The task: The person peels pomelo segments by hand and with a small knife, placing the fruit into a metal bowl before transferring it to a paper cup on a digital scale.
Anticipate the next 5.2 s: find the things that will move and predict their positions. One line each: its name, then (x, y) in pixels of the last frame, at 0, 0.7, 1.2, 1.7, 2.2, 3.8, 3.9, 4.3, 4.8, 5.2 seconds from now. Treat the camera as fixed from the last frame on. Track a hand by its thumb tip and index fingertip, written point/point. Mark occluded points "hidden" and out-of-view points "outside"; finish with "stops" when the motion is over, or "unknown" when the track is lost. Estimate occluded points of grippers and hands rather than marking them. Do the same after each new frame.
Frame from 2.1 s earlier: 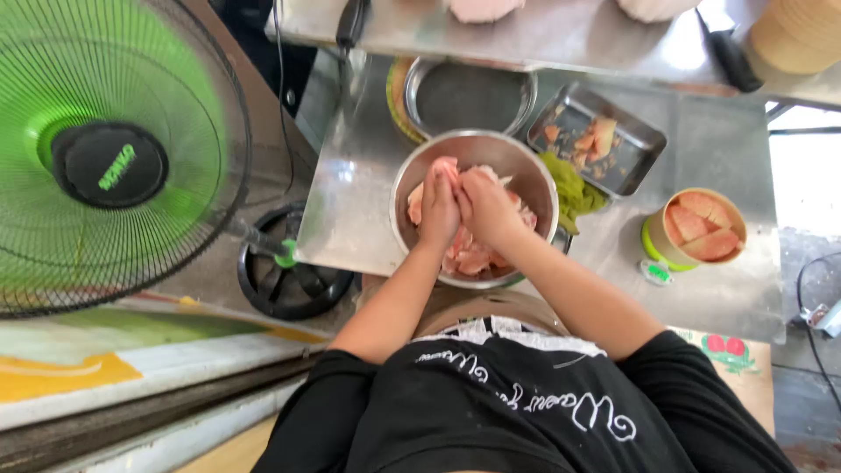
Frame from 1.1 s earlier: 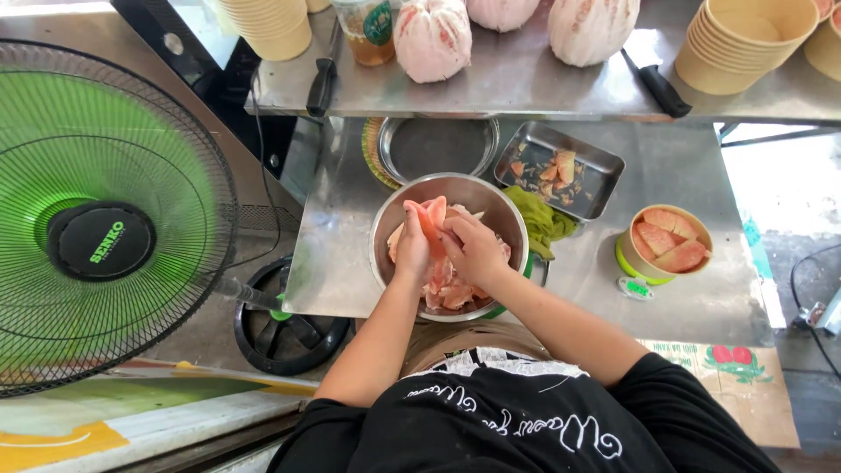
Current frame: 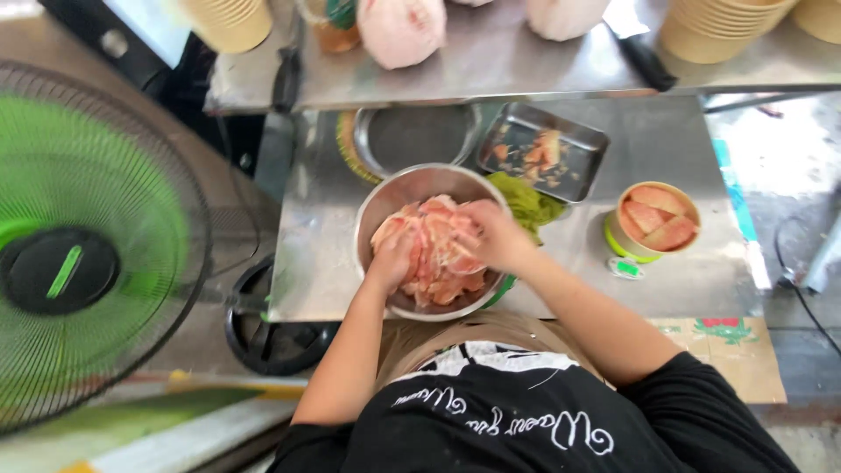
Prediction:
green cloth: (528, 205) (528, 205) (528, 205) (528, 205) (528, 205) (528, 205) (528, 205) (528, 205) (528, 205) (500, 181)
thin pink pomelo segment: (427, 207) (421, 195) (442, 207) (689, 192) hidden hidden hidden hidden hidden hidden
thick pink pomelo segment with membrane: hidden hidden hidden hidden hidden hidden hidden (454, 137) (393, 250) (397, 257)
left hand: (412, 227)/(424, 229) (408, 203)/(434, 192) (404, 231)/(379, 200) (399, 268)/(372, 230) (415, 265)/(388, 227) (375, 239)/(368, 216) (376, 234)/(369, 214) (380, 203)/(370, 186) (379, 232)/(398, 220) (386, 241)/(399, 227)
right hand: (455, 236)/(457, 214) (431, 204)/(428, 182) (453, 192)/(436, 184) (700, 176)/(696, 165) (636, 203)/(639, 188) outside unknown

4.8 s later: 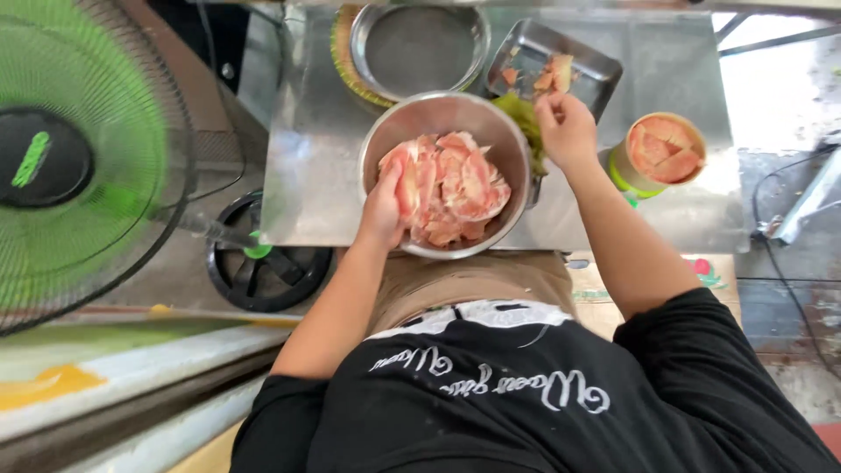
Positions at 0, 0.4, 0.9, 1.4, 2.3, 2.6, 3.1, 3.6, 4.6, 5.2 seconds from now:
green cloth: (523, 121) (521, 122) (583, 174) (607, 184) stops
small red-handled knife: hidden hidden hidden hidden hidden hidden hidden hidden (487, 164) (466, 174)
thick pink pomelo segment with membrane: (406, 187) (410, 193) (408, 201) (401, 192) (358, 190) (360, 194) (363, 185) (375, 181) (435, 184) (440, 187)
left hand: (394, 164)/(412, 155) (401, 174)/(413, 162) (402, 183)/(409, 172) (389, 174)/(408, 164) (336, 180)/(359, 158) (336, 182)/(358, 159) (340, 174)/(360, 153) (355, 166)/(376, 150) (417, 165)/(430, 154) (423, 167)/(437, 158)
right hand: (528, 116)/(530, 109) (536, 139)/(533, 137) (577, 194)/(579, 187) (534, 172)/(532, 157) (545, 148)/(548, 135) (440, 234)/(445, 188) (461, 202)/(462, 161) (449, 168)/(452, 166) (491, 174)/(480, 164) (474, 183)/(460, 154)

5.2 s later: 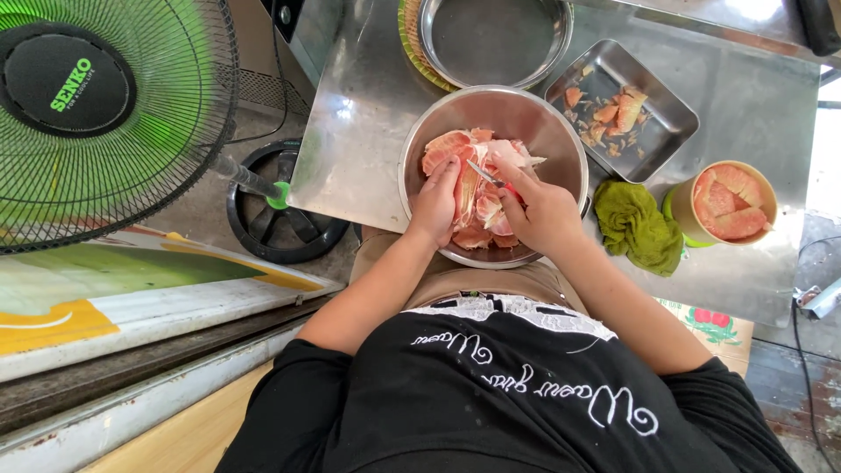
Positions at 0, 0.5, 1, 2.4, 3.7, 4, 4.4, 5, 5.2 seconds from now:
small red-handled knife: (497, 183) (495, 177) (484, 159) (505, 167) hidden (522, 192) (519, 195) (513, 200) (510, 199)
thick pink pomelo segment with membrane: (464, 188) (466, 188) (471, 186) (465, 169) (459, 166) (462, 176) (464, 180) (457, 185) (452, 184)
left hand: (452, 163)/(468, 157) (455, 166)/(469, 157) (459, 168)/(474, 162) (467, 190)/(455, 163) (441, 188)/(434, 141) (447, 194)/(441, 149) (448, 195)/(447, 153) (445, 200)/(435, 163) (440, 198)/(427, 161)
right hand: (502, 194)/(495, 160) (500, 189)/(491, 150) (504, 179)/(490, 138) (508, 178)/(517, 132) (521, 169)/(512, 157) (533, 206)/(510, 178) (529, 207)/(507, 184) (526, 209)/(505, 185) (521, 206)/(502, 184)

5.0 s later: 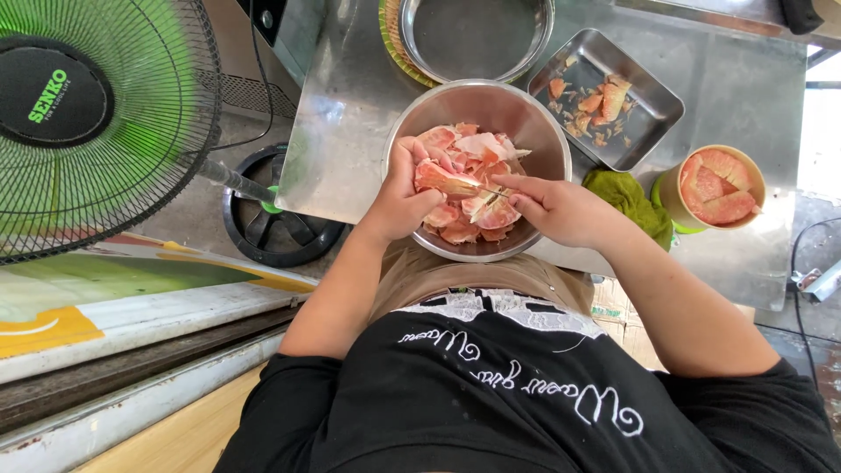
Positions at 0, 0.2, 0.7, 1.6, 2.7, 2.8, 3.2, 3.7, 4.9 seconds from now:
small red-handled knife: (503, 193) (501, 192) (494, 180) (492, 173) (522, 145) (529, 149) (526, 131) hidden (516, 146)
thick pink pomelo segment with membrane: (447, 180) (441, 178) (434, 175) (464, 161) (472, 178) (446, 168) (446, 153) (456, 154) (453, 150)
left hand: (435, 195)/(424, 159) (430, 193)/(416, 157) (421, 194)/(413, 143) (455, 145)/(463, 138) (464, 165)/(477, 150) (434, 152)/(455, 140) (424, 137)/(440, 112) (451, 164)/(435, 124) (452, 166)/(434, 133)
right hand: (516, 201)/(495, 178) (512, 199)/(493, 177) (486, 197)/(485, 173) (483, 178)/(487, 180) (505, 160)/(504, 159) (511, 159)/(508, 158) (501, 150)/(514, 138) (469, 188)/(463, 143) (469, 183)/(465, 146)

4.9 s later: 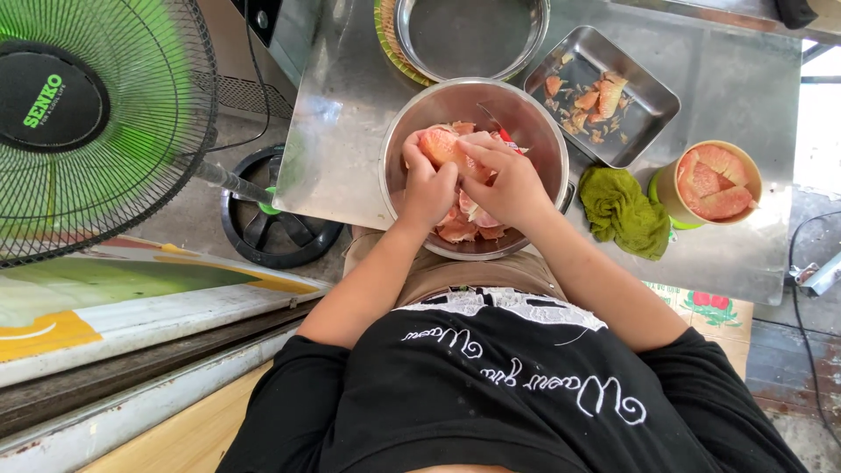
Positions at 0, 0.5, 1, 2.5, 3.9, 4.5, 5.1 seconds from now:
thick pink pomelo segment with membrane: (449, 148) (458, 149) (471, 150) (462, 156) (435, 176) (423, 177) (430, 183)
peeled pink pomelo piece: hidden hidden hidden (499, 142) hidden hidden (701, 188)
left hand: (448, 164)/(430, 131) (466, 170)/(451, 119) (474, 183)/(460, 116) (455, 137)/(468, 123) (459, 196)/(437, 162) (455, 188)/(429, 169) (454, 197)/(434, 180)
right hand: (466, 181)/(461, 144) (478, 161)/(474, 140) (481, 151)/(479, 122) (512, 110)/(492, 116) (695, 115)/(674, 145) (718, 165)/(733, 170) (766, 178)/(767, 179)

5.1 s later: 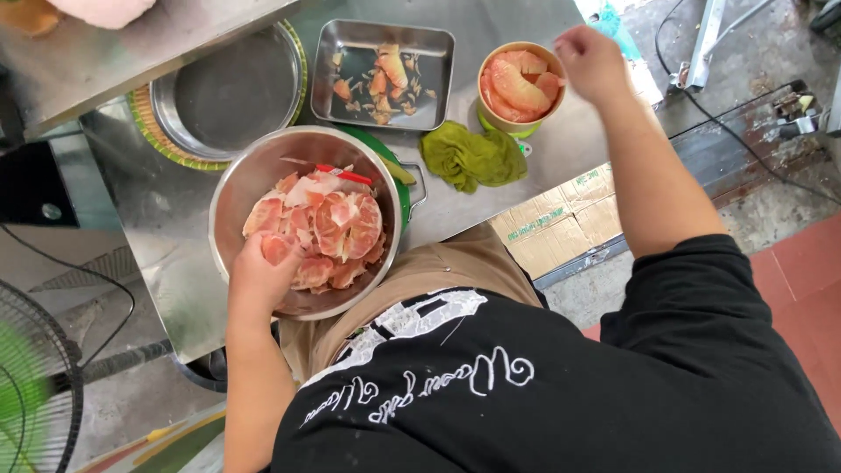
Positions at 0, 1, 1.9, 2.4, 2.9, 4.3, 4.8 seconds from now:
thick pink pomelo segment with membrane: (275, 247) (272, 246) (249, 243) (259, 217) (263, 203) (222, 223) (232, 206)
peeled pink pomelo piece: (518, 87) (507, 87) (513, 82) (457, 116) stops
left hand: (303, 245)/(281, 240) (299, 242)/(279, 239) (198, 229)/(250, 203) (198, 230)/(257, 192) (220, 203)/(257, 192) (199, 220)/(211, 186) (231, 213)/(244, 187)
right hand: (557, 47)/(560, 46) (511, 84)/(520, 73) (534, 100)/(535, 90) (269, 228)/(277, 221) (270, 206)/(267, 214) (255, 245)/(239, 229) (237, 223)/(233, 216)

